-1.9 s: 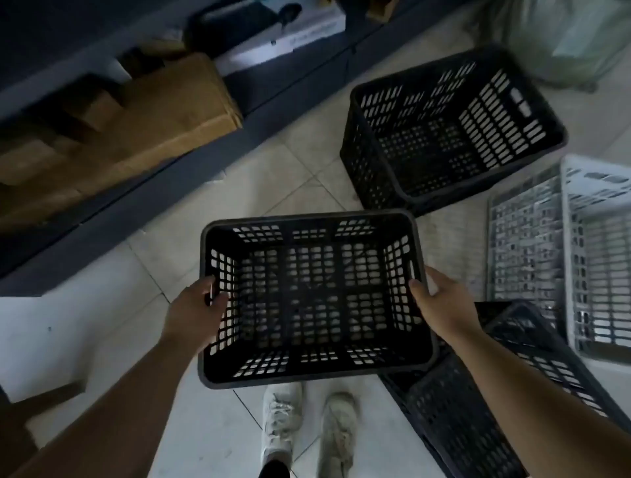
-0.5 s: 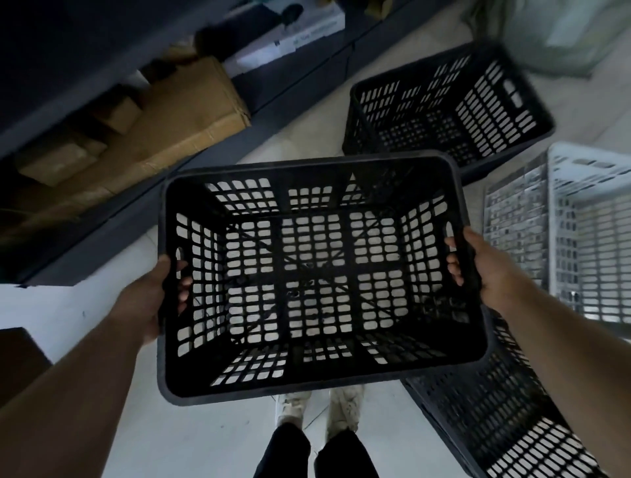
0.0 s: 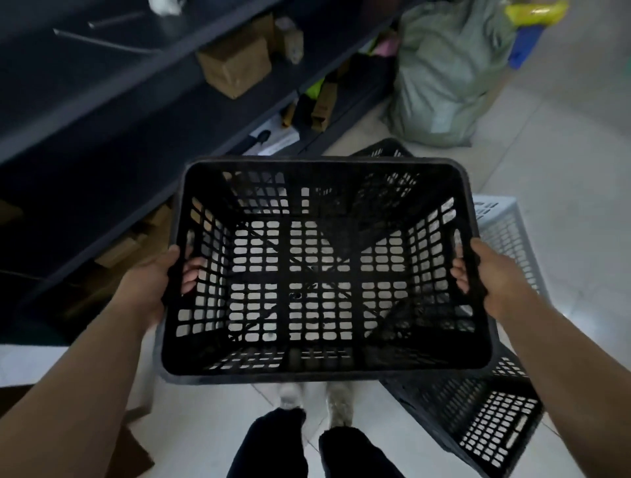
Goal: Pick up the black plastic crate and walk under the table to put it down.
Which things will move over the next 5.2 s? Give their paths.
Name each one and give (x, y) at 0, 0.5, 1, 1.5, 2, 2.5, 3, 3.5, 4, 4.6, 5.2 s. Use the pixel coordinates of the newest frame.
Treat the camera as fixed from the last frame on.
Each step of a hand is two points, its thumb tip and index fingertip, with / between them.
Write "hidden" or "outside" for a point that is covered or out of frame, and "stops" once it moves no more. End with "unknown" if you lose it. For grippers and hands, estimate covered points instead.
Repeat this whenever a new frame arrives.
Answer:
black plastic crate: (323, 273) (423, 378) outside hidden hidden hidden hidden hidden hidden hidden outside
left hand: (177, 247)/(195, 249) (238, 235)/(257, 241) (628, 443)/outside outside outside unknown
right hand: (472, 240)/(456, 252) outside unknown

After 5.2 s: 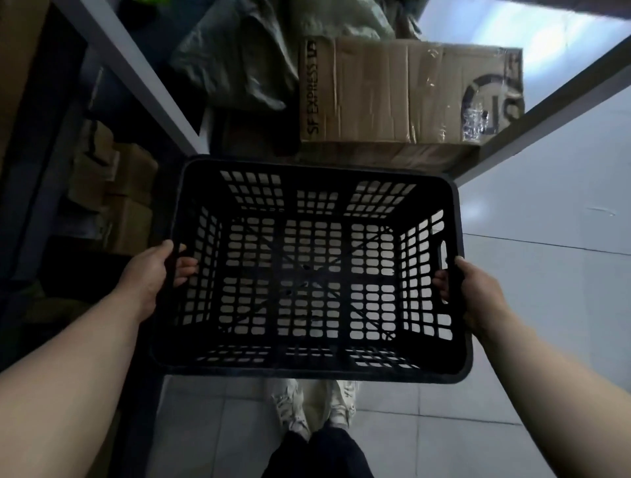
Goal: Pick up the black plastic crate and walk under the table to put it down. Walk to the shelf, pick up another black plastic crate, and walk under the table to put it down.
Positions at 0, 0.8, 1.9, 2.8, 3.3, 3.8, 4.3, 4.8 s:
black plastic crate: (315, 270) (306, 260) (316, 259) (316, 259) (316, 259) (316, 259) hidden hidden
left hand: (170, 239)/(189, 248) (204, 238)/(218, 244) (246, 209)/(237, 193) unknown
right hand: (454, 259)/(443, 265) (408, 257)/(399, 262) (408, 214)/(415, 198) unknown

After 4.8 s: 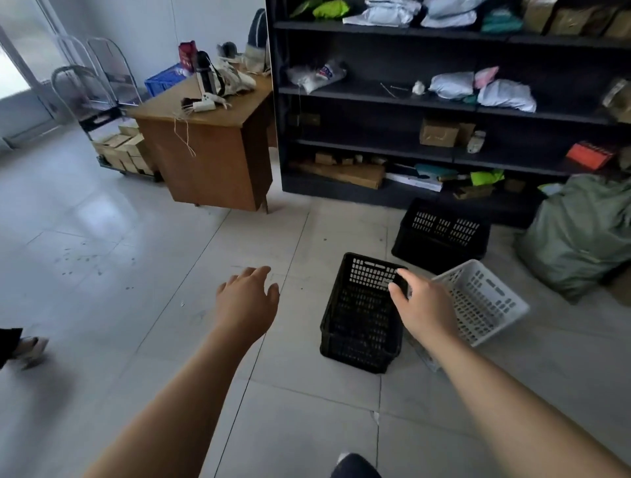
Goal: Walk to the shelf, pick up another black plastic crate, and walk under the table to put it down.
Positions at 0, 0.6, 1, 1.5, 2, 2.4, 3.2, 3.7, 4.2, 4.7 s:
black plastic crate: (441, 237) (441, 237) (441, 237) (441, 237) (441, 237) (441, 237) (441, 237) (439, 236) (434, 248) (431, 248)
left hand: (272, 283)/(267, 265) (310, 161)/(306, 155) (327, 130)/(327, 127) (349, 114)/(352, 114) (391, 114)/(393, 115) (419, 118)/(420, 121) (443, 160)/(441, 164) (426, 195)/(423, 197) (413, 206)/(414, 212) (415, 201)/(415, 209)
right hand: (393, 284)/(399, 270) (384, 179)/(391, 175) (383, 149)/(391, 149) (390, 136)/(400, 138) (426, 132)/(435, 136) (449, 128)/(452, 138) (482, 177)/(485, 181) (474, 213)/(474, 218) (481, 226)/(479, 230) (486, 233)/(479, 241)

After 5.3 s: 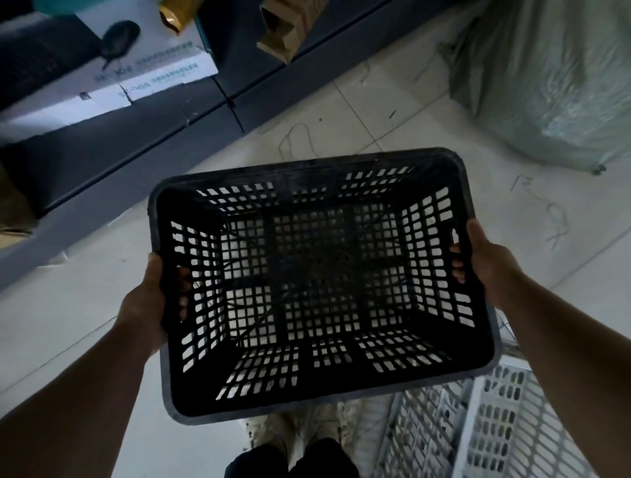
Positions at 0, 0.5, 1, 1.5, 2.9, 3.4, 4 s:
black plastic crate: (320, 284) (305, 289) hidden hidden hidden hidden hidden
left hand: (155, 251)/(189, 271) outside unknown
right hand: (469, 219)/(449, 252) outside/(616, 228) unknown

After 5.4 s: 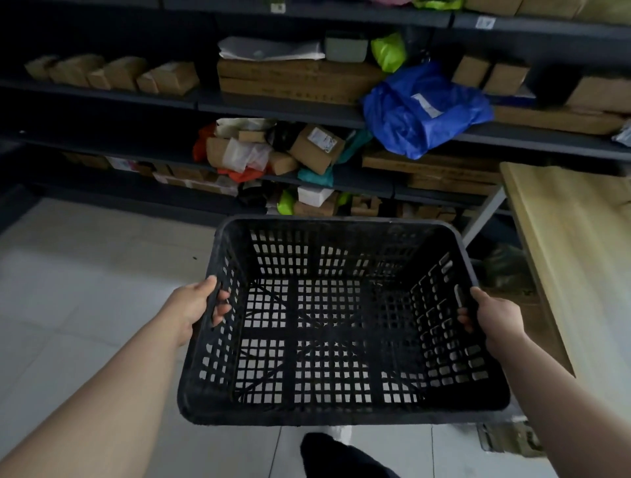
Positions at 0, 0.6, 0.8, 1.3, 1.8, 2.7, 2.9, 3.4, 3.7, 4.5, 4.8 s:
black plastic crate: (340, 323) (365, 224) (368, 203) (394, 200) (418, 208) (425, 255) (426, 259) (426, 253) (425, 245) (413, 244) (414, 246)
left hand: (216, 276)/(228, 293) (288, 181)/(294, 189) (311, 157)/(313, 166) (371, 156)/(371, 164) (410, 175)/(409, 183) (431, 221)/(429, 225) (431, 223)/(430, 228) (431, 221)/(432, 220) (401, 235)/(413, 230) (386, 234)/(388, 236) (386, 237)/(387, 240)
right hand: (472, 288)/(464, 302) (477, 235)/(467, 246) (475, 235)/(460, 246) (474, 272)/(452, 275) (465, 299)/(450, 294) (441, 336)/(432, 331) (440, 335)/(429, 335) (427, 323)/(435, 336) (396, 283)/(408, 302) (382, 281)/(378, 291) (384, 285)/(383, 296)

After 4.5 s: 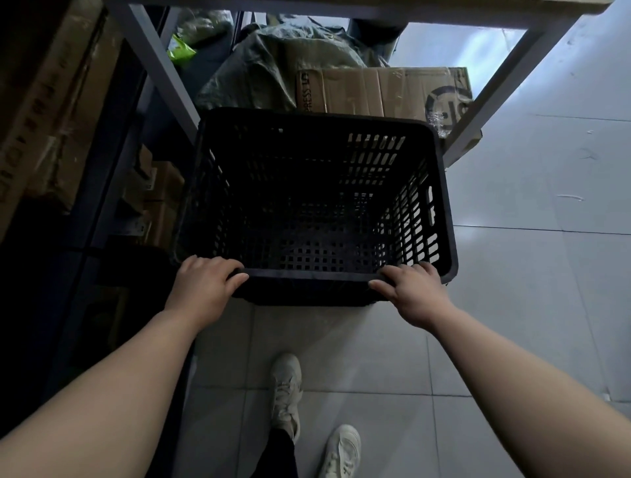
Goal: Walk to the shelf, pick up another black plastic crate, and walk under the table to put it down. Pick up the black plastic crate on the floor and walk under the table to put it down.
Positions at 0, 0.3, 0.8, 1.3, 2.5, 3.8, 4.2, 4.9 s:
left hand: (245, 271)/(242, 267) (253, 272)/(250, 268) (259, 271)/(249, 264) (260, 269)/(248, 259) unknown
right hand: (370, 278)/(382, 285) (377, 274)/(390, 276) (374, 271)/(389, 273) (373, 272)/(385, 272) unknown

